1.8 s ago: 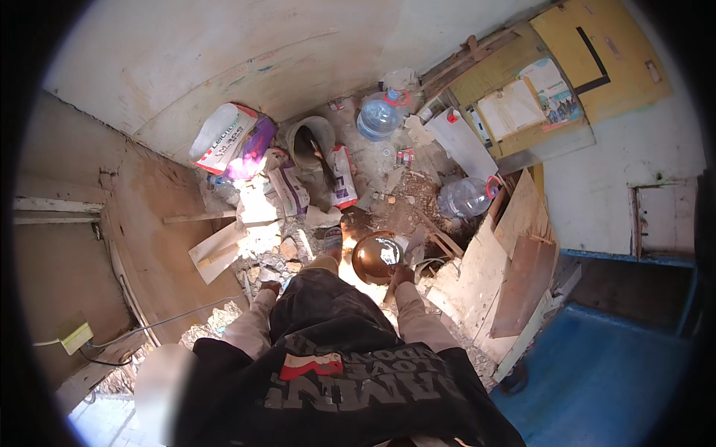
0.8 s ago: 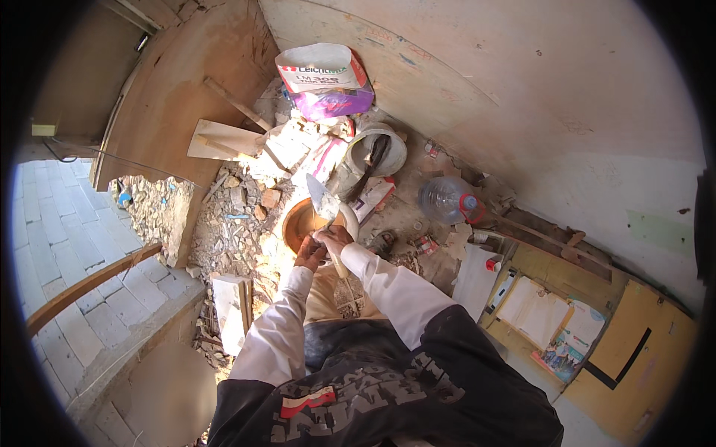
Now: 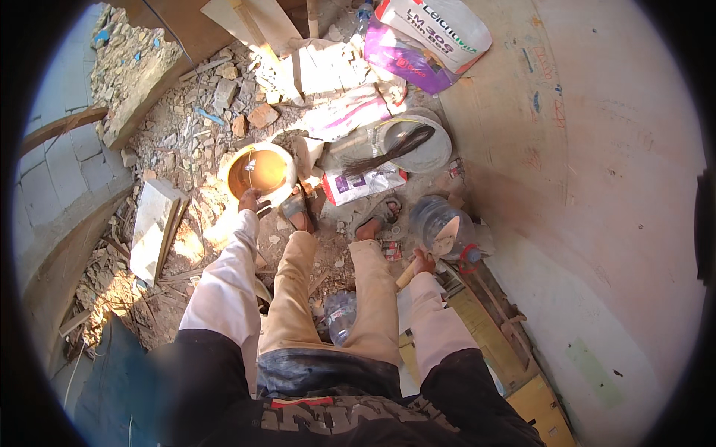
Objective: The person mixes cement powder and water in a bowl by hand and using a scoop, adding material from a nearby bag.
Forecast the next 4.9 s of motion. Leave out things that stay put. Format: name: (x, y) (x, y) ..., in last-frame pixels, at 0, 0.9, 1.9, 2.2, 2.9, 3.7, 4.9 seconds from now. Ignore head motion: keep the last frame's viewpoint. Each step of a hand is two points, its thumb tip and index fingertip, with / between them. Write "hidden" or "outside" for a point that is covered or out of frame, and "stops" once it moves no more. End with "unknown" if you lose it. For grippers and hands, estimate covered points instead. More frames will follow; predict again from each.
wooden-handled trowel: (432, 250) (450, 185) (424, 198) (418, 188) (405, 203) (409, 193) (401, 188)
grey bucket with a stick broom: (409, 143) (426, 140) (456, 156) (454, 153) (435, 152) stops
left hand: (255, 190)/(257, 188) (343, 186)/(332, 180) (354, 202)/(348, 200) (360, 206)/(353, 197) (350, 200)/(351, 198) (349, 212)/(350, 211) (370, 187)/(369, 184)
right hand: (416, 248)/(419, 244) (434, 179)/(441, 179) (430, 188)/(423, 186) (426, 178)/(417, 173) (394, 196)/(393, 200) (396, 186)/(397, 189) (386, 189)/(386, 192)

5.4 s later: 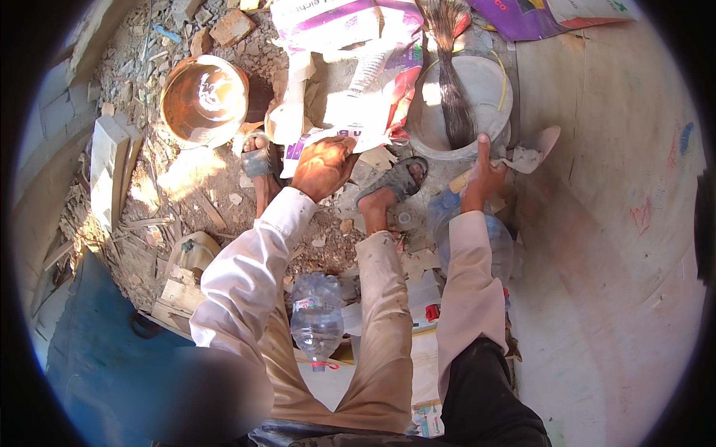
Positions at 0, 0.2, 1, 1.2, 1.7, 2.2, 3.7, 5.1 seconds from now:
wooden-handled trowel: (511, 161) (502, 143) (540, 199) (522, 200) (534, 201) (403, 169) (309, 126) (244, 112)
grey bucket with a stick broom: (461, 108) (460, 110) (513, 151) (493, 153) (498, 154) stops
torn-open white and purple mortar bag: (349, 80) (349, 76) (367, 68) (358, 85) (362, 92) (356, 90) stops
left hand: (356, 156)/(349, 153) (357, 160)/(350, 155) (370, 177)/(363, 174) (385, 198)/(381, 193) (411, 193)/(411, 193) (320, 272)/(316, 254) (259, 307)/(253, 295) (252, 308)/(246, 294)
right hand: (483, 137)/(493, 149) (474, 129)/(485, 137) (526, 188)/(525, 195) (511, 190)/(510, 198) (519, 197)/(520, 206) (387, 181)/(389, 185) (303, 157)/(317, 149) (244, 132)/(257, 123)

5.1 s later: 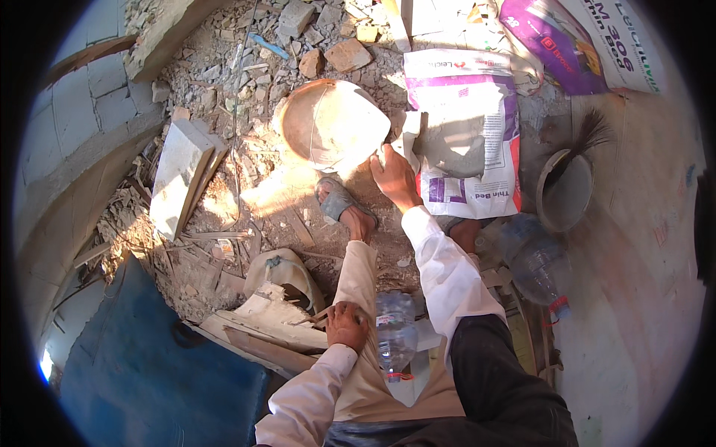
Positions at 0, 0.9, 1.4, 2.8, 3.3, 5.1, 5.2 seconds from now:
wooden-handled trowel: (373, 140) (439, 152) (423, 161) (411, 172) (436, 156) (346, 137) (342, 140)
right hand: (374, 159)/(384, 152) (430, 164)/(434, 158) (418, 185)/(424, 182) (406, 192)/(411, 190) (431, 157)/(433, 152) (352, 154)/(357, 149) (348, 157)/(355, 151)

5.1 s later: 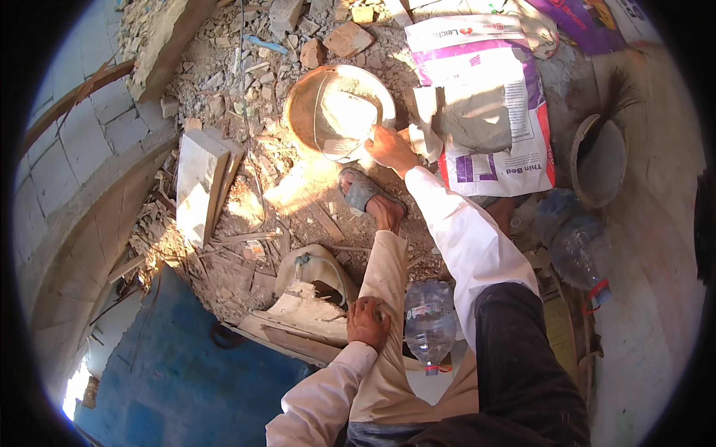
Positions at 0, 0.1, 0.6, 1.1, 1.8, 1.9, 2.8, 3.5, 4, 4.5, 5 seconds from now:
wooden-handled trowel: (359, 124) (355, 127) (384, 133) (462, 135) (461, 132) (462, 136) (351, 118) (454, 150) (452, 125) (460, 118) (470, 152)
left hand: (386, 317)/(379, 303) (386, 316)/(379, 302) (384, 316)/(377, 302) (370, 318)/(364, 306) (375, 314)/(368, 301) (376, 314)/(370, 300) (379, 313)/(372, 299) (366, 319)/(358, 307) (370, 319)/(363, 308) (374, 318)/(368, 308) (413, 255)/(407, 244)
right hand: (366, 141)/(372, 135) (364, 145)/(371, 137) (383, 156)/(394, 145) (454, 141)/(461, 145) (457, 145)/(464, 137) (457, 155)/(462, 150) (354, 142)/(359, 136) (448, 151)/(451, 157) (459, 124)/(451, 119) (449, 122)/(451, 121) (462, 169)/(466, 169)

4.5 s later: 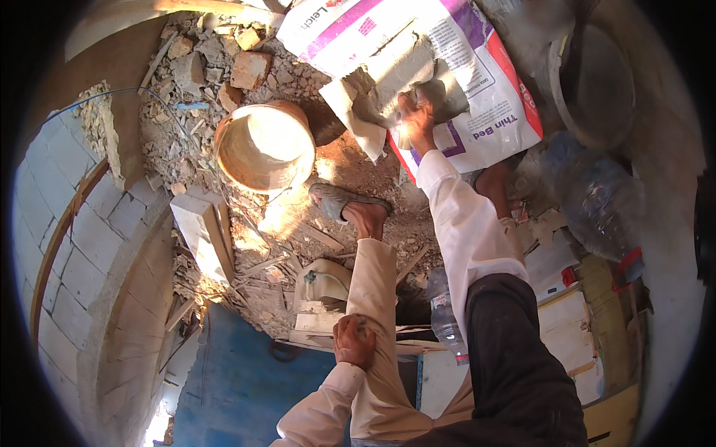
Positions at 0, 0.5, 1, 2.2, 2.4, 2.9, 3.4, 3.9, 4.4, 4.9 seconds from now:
wooden-handled trowel: (411, 87) (429, 126) (420, 147) (424, 126) (427, 123) (323, 166) (290, 161) (359, 160) (403, 109) (401, 91)
scrap of bag paper: hidden hidden (376, 105) (293, 159) (300, 147) (264, 154) (218, 85) hidden hidden hidden
left hand: (370, 330)/(363, 321) (385, 266)/(375, 256) (386, 119)/(382, 125) (280, 160)/(285, 169) (277, 151)/(288, 162) (238, 147)/(246, 150) (200, 110)/(212, 107) (288, 273)/(287, 260) (357, 332)/(345, 319) (361, 326)/(351, 312)
right hand: (399, 98)/(404, 94) (425, 149)/(433, 147) (418, 174)/(425, 166) (423, 153)/(434, 149) (428, 155)/(438, 153) (330, 183)/(336, 168) (292, 181)/(310, 183) (359, 189)/(372, 171) (396, 100)/(396, 106) (400, 104)/(400, 105)

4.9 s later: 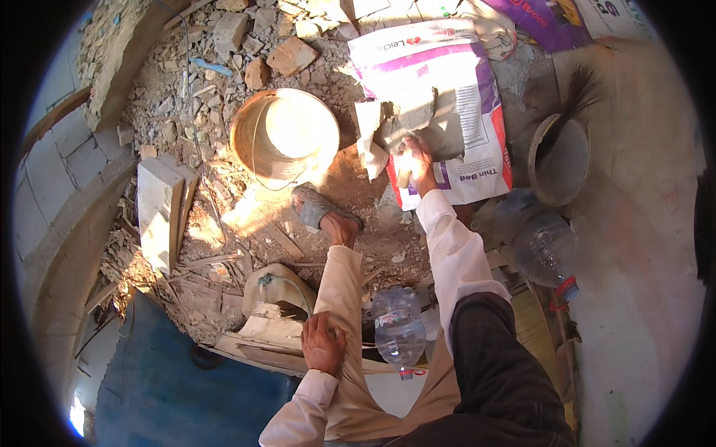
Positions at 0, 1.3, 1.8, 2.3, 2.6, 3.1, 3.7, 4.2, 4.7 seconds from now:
wooden-handled trowel: (412, 129) (298, 145) (350, 139) (451, 142) (405, 128) (429, 118) (385, 165) (340, 163) (351, 171)
left hand: (337, 329)/(328, 315) (346, 325)/(334, 310) (347, 323)/(337, 308) (347, 322)/(340, 308) (336, 328)/(328, 315) (355, 324)/(348, 309) (344, 325)/(335, 311) (345, 314)/(334, 298) (314, 121)/(298, 120)
right hand: (408, 139)/(406, 140) (307, 159)/(316, 153) (352, 164)/(358, 155) (433, 144)/(440, 145) (398, 128)/(400, 131) (416, 129)/(424, 125) (387, 190)/(390, 185) (346, 188)/(355, 183) (357, 195)/(365, 180)

